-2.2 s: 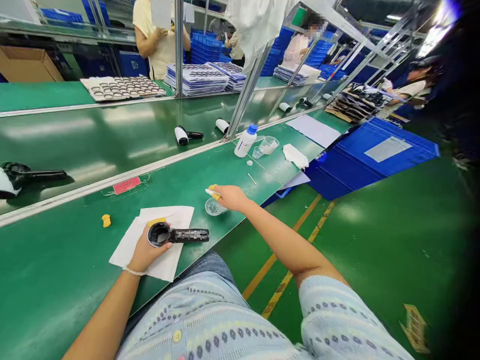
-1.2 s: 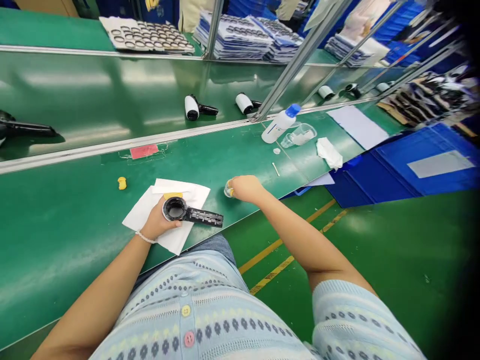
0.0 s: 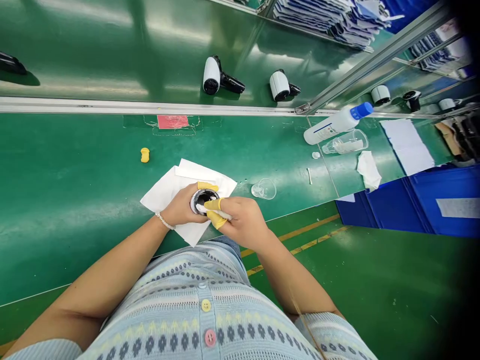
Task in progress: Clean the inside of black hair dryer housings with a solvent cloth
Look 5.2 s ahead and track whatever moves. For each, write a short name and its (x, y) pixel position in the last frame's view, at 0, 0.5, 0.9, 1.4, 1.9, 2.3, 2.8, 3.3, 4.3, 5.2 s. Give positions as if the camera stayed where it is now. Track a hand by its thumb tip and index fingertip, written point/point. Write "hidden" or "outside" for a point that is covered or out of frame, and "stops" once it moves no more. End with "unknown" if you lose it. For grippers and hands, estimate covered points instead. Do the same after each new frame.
small white cleaning cloth: (209, 210) (211, 198) (206, 201) (211, 194) (232, 198) (220, 198) (222, 203) (222, 216) (230, 204) (216, 210)
right hand: (210, 211)/(211, 214) (215, 204)/(217, 211) (214, 205)/(214, 208) (218, 197)/(218, 200) (235, 199)/(234, 202) (227, 205)/(225, 210) (231, 209)/(230, 215) (235, 222)/(234, 228) (233, 209)/(238, 213) (224, 212)/(228, 213)

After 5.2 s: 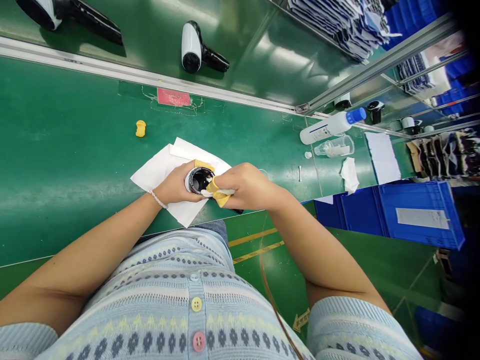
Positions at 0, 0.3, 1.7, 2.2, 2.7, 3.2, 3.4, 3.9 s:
small white cleaning cloth: (214, 192) (218, 190) (208, 191) (205, 182) (198, 181) (205, 172) (203, 168) (212, 192)
right hand: (221, 194)/(226, 196) (222, 194)/(231, 193) (212, 199)/(207, 195) (208, 191)/(204, 183) (207, 187)/(203, 186) (216, 183)/(212, 182) (212, 183)/(209, 178) (221, 197)/(214, 195)

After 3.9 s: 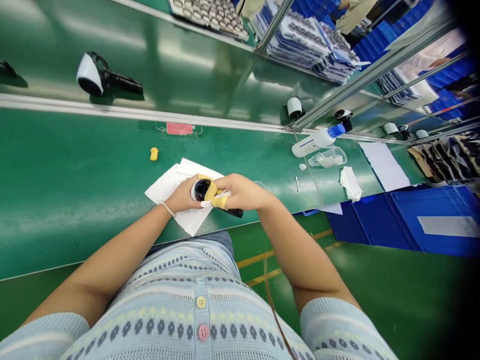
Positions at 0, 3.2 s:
black and white hair dryer housing: (203, 191) (258, 273)
small white cleaning cloth: (214, 200) (232, 211)
left hand: (210, 204)/(209, 183) (233, 237)/(237, 215)
right hand: (221, 203)/(215, 203) (229, 210)/(228, 204)

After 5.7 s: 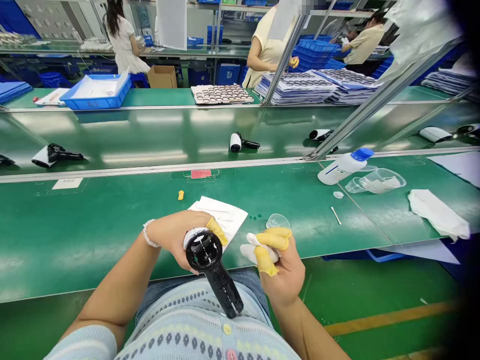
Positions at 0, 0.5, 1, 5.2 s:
black and white hair dryer housing: (210, 262) (208, 252) (210, 241) (119, 144)
small white cleaning cloth: (257, 248) (212, 259) (227, 243) (267, 242)
left hand: (201, 281)/(219, 249) (209, 278)/(224, 249) (218, 257)/(228, 230) (270, 252)/(264, 219)
right hand: (256, 246)/(254, 240) (218, 263)/(213, 263) (229, 241)/(225, 249) (271, 232)/(265, 230)

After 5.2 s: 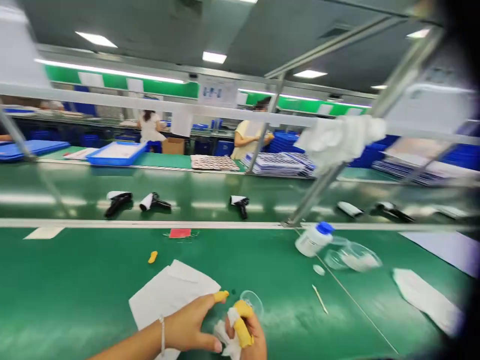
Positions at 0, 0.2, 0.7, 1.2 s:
small white cleaning cloth: (229, 332) (220, 315) (209, 316) (187, 323)
left hand: (225, 347)/(229, 296) (227, 329)/(234, 318) (208, 318)/(215, 306) (178, 324)/(187, 322)
right hand: (232, 316)/(230, 313) (228, 303)/(226, 298) (213, 302)/(209, 294) (193, 298)/(194, 293)

